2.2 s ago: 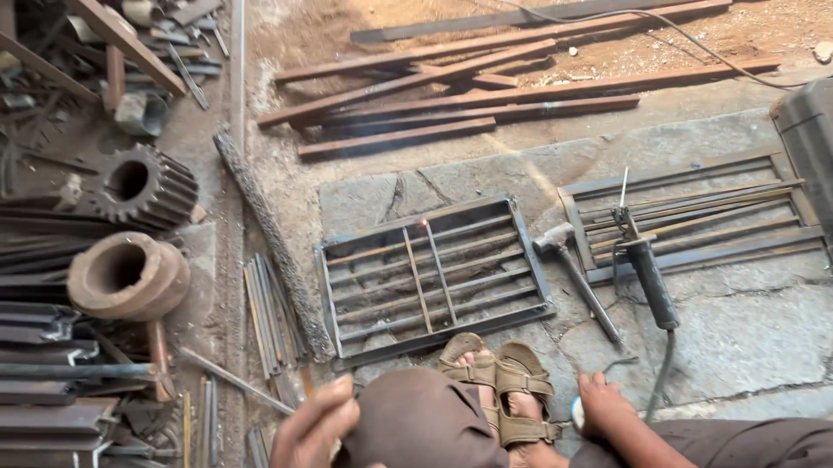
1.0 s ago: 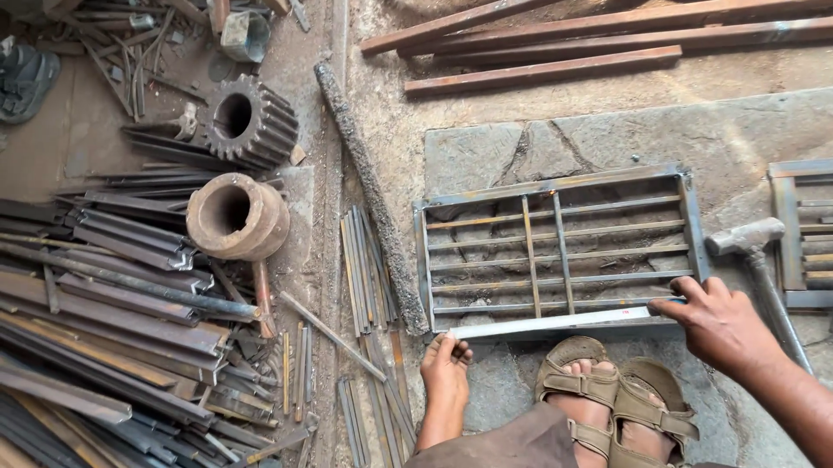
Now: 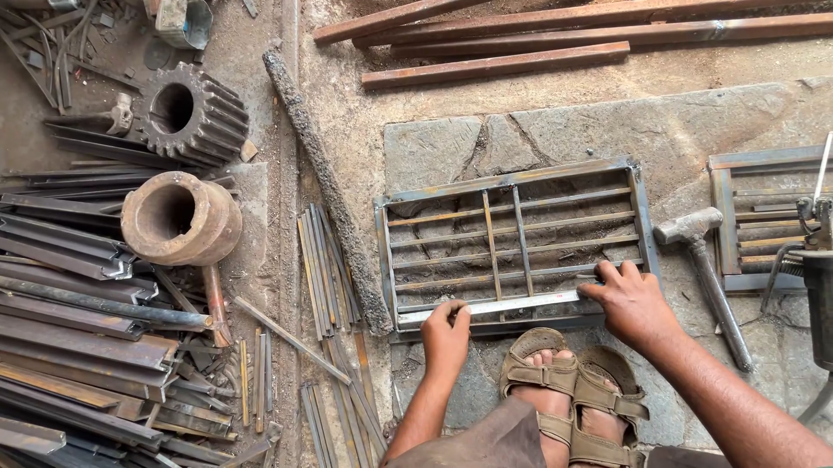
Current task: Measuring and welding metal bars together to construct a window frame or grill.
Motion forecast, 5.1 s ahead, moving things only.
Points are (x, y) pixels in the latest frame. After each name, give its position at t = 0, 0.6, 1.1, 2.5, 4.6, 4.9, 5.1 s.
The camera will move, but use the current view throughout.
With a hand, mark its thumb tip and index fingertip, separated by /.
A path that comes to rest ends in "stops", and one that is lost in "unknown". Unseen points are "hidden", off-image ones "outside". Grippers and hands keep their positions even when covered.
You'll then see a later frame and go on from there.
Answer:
white and blue tape measure: (573, 296) (662, 346) (662, 346) (662, 346) hidden (656, 309) (672, 304)
metal hammer: (704, 266) (704, 266) (704, 266) (500, 329) hidden (785, 303) (785, 303)
left hand: (465, 309)/(466, 306) (502, 289)/(487, 286) (506, 302)/(481, 290) (503, 290)/(478, 278) unknown
right hand: (617, 306)/(583, 290) (734, 308)/(778, 301) (735, 292)/(775, 295) (537, 364)/(516, 328) unknown

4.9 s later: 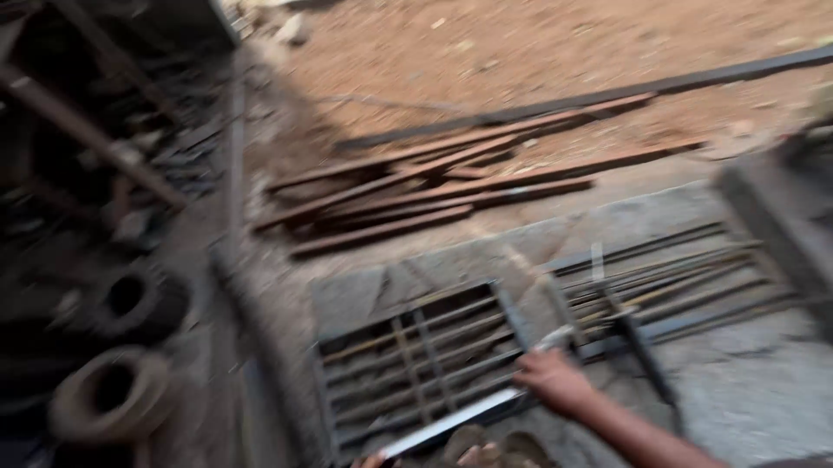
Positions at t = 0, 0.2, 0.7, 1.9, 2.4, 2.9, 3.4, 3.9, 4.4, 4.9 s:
white and blue tape measure: (501, 398) (498, 391) (428, 407) (481, 373) stops
welding electrode holder: (635, 341) (635, 341) (635, 341) (635, 341) (611, 340) (517, 409) (491, 409) stops
left hand: (372, 461)/(371, 462) outside outside/(383, 467) (404, 430)/(380, 424) (404, 430)/(378, 414) (401, 425)/(377, 413) (403, 427)/(379, 417) (400, 421)/(379, 414) (399, 422)/(379, 413) (389, 419)/(380, 414)
right hand: (538, 386)/(516, 377) (536, 383)/(516, 380) (482, 409)/(462, 406) (583, 367)/(618, 368) (599, 346)/(609, 356) (542, 456)/(519, 387) (506, 454)/(493, 392) (505, 452)/(489, 389) (505, 449)/(488, 388) (498, 440)/(493, 386)

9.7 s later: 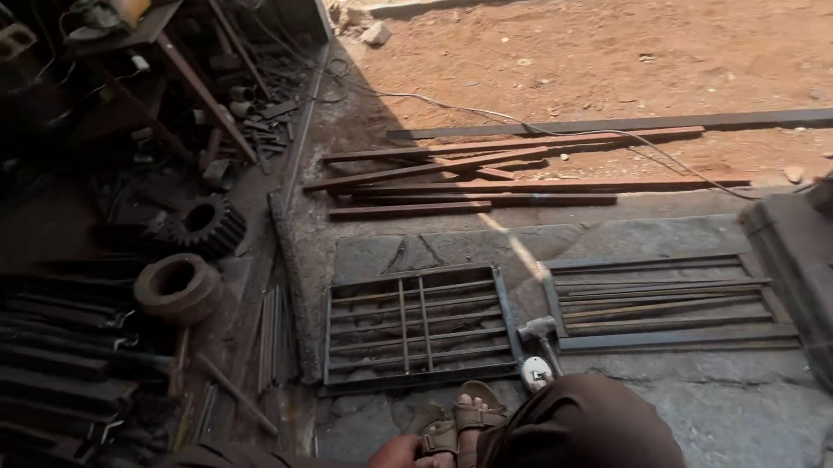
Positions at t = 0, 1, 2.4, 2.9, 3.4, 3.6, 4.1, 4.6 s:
white and blue tape measure: (536, 374) (522, 410) (458, 411) (432, 376) (413, 389) (415, 387) (424, 385) (423, 385)
metal hammer: (544, 342) (544, 342) (544, 342) (544, 342) (544, 342) (522, 350) (536, 361) (448, 359)
left hand: (436, 458)/(427, 453) (423, 359)/(385, 352) (413, 423)/(416, 412) (399, 377)/(392, 378) (367, 393)/(360, 391) (378, 391)/(370, 391) (387, 389)/(378, 391) (387, 389)/(379, 392)
right hand: (603, 466)/(591, 426) (519, 431)/(524, 390) (494, 394)/(495, 400) (556, 381)/(557, 380) (484, 370)/(481, 365) (523, 375)/(531, 357) (548, 401)/(561, 396) (459, 382)/(448, 396)

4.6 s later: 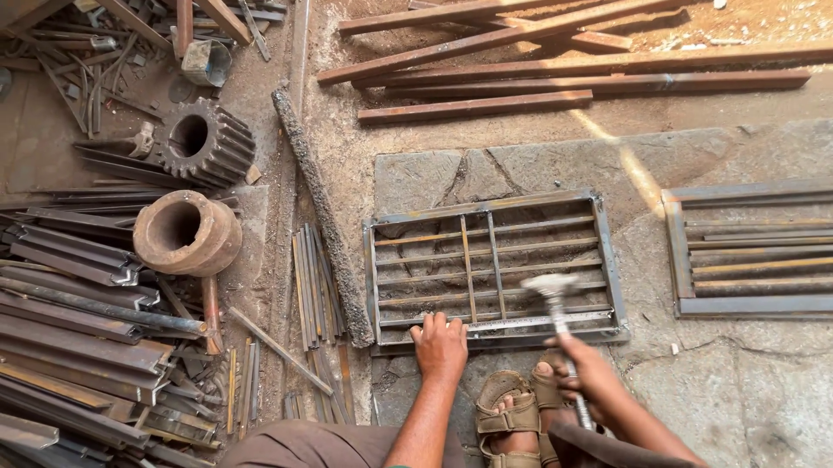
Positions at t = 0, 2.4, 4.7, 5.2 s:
white and blue tape measure: (508, 324) (514, 341) hidden hidden
metal hammer: (561, 325) (652, 378) hidden hidden
left hand: (467, 327)/(456, 327) (491, 347)/(464, 317) unknown
right hand: (561, 337)/(544, 347) (566, 367)/(574, 358) outside outside

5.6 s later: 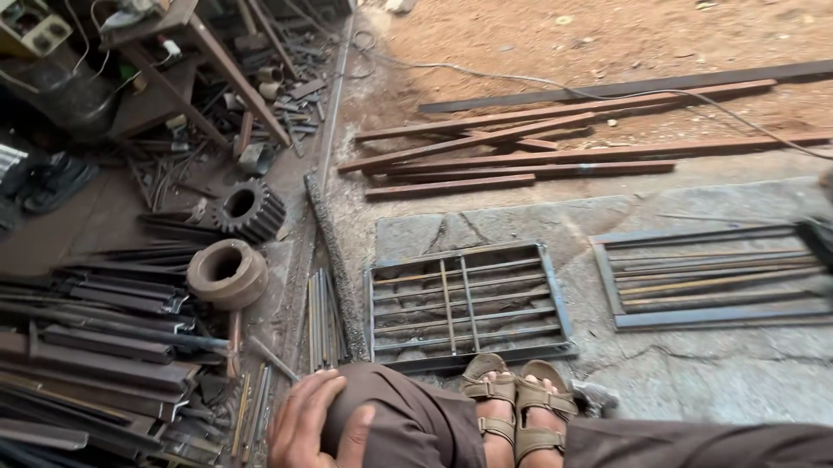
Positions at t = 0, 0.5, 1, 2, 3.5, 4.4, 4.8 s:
welding electrode holder: outside (569, 353) stops
left hand: (366, 406)/(335, 384) (347, 458)/(324, 424) outside outside outside outside outside

